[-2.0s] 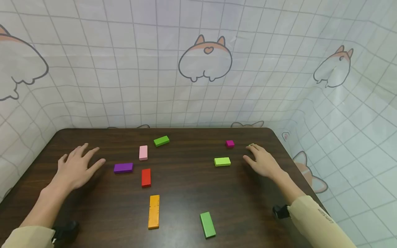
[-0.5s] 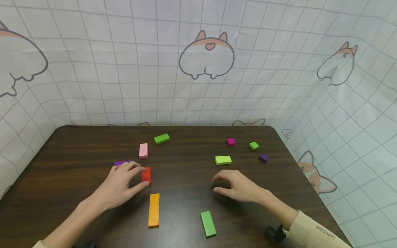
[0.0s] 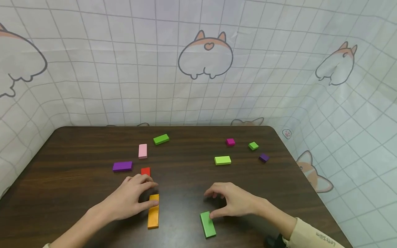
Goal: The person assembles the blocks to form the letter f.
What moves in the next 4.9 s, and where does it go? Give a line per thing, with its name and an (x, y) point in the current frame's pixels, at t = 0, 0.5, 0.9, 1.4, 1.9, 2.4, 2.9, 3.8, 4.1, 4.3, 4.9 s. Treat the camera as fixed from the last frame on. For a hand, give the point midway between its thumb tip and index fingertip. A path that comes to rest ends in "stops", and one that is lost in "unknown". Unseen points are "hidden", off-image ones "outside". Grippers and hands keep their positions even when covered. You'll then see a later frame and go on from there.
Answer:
light green rectangular block: (208, 224) (208, 224) (208, 224) (208, 224) (197, 211) (186, 211) (185, 211) (187, 215) stops
long orange block: (153, 211) (153, 211) (153, 211) (153, 211) (153, 211) (153, 211) (155, 210) (159, 210) (163, 203) (167, 199) (176, 191)
left hand: (160, 193) (160, 201) (160, 205) (160, 206) (160, 206) (160, 207) (161, 207) (165, 205) (168, 199) (170, 195) (180, 188)
right hand: (206, 203) (207, 217) (208, 220) (207, 219) (198, 208) (188, 207) (185, 208) (194, 220) stops

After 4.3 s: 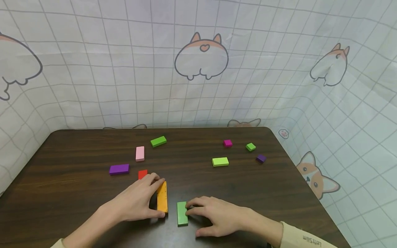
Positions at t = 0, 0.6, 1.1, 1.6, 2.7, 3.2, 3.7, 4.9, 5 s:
long orange block: (163, 198) (172, 190) (175, 187) (178, 187) stops
left hand: (166, 194) (176, 187) (178, 184) (182, 184) (184, 186) (184, 184) (163, 174) (147, 178) (148, 177)

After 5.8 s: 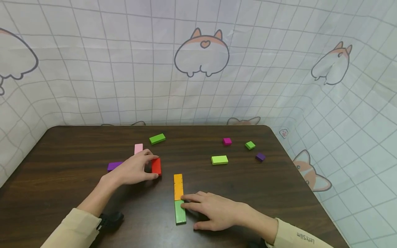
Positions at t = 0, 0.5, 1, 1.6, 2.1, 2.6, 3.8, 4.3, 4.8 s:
red rectangular block: (156, 167) (166, 165) (173, 164) (176, 165) stops
left hand: (160, 165) (168, 164) (175, 162) (178, 163) (179, 163) (180, 165) (180, 165) (178, 169) (181, 181)

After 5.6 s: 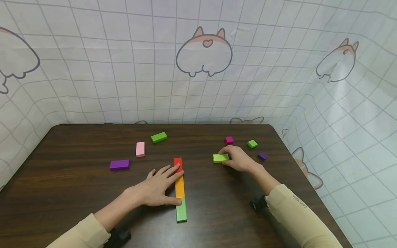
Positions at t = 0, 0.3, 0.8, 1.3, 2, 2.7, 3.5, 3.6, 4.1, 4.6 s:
lime yellow rectangular block: (221, 158) (218, 157) (210, 157) (199, 158) (191, 159) stops
right hand: (219, 157) (217, 156) (208, 156) (198, 157) (190, 158) (189, 158) (184, 163) (183, 166) (180, 180) (181, 182)

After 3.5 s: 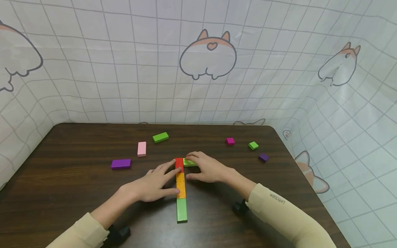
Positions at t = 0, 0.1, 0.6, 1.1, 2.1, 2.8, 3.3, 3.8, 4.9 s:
purple rectangular block: (122, 164) (122, 164) (122, 164) (122, 164) (122, 166) (136, 166) (148, 166) (157, 166) (168, 163)
left hand: (181, 177) (178, 175) (152, 165) (132, 164) (125, 166) (138, 166) (149, 165) (158, 165) (169, 163)
right hand: (186, 166) (185, 169) (182, 184) stops

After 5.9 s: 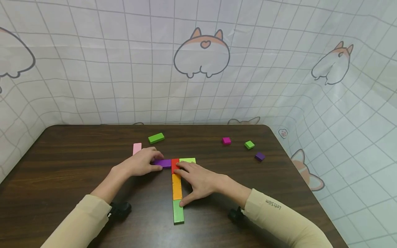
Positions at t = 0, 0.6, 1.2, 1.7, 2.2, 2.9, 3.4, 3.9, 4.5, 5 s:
light pink rectangular block: (137, 148) (137, 148) (137, 148) (137, 148) (137, 150) (145, 149) (159, 147) (167, 148) (173, 150) (175, 151)
left hand: (164, 162) (148, 149) (140, 147) (140, 148) (140, 150) (147, 148) (160, 148) (168, 148) (174, 150) (176, 151)

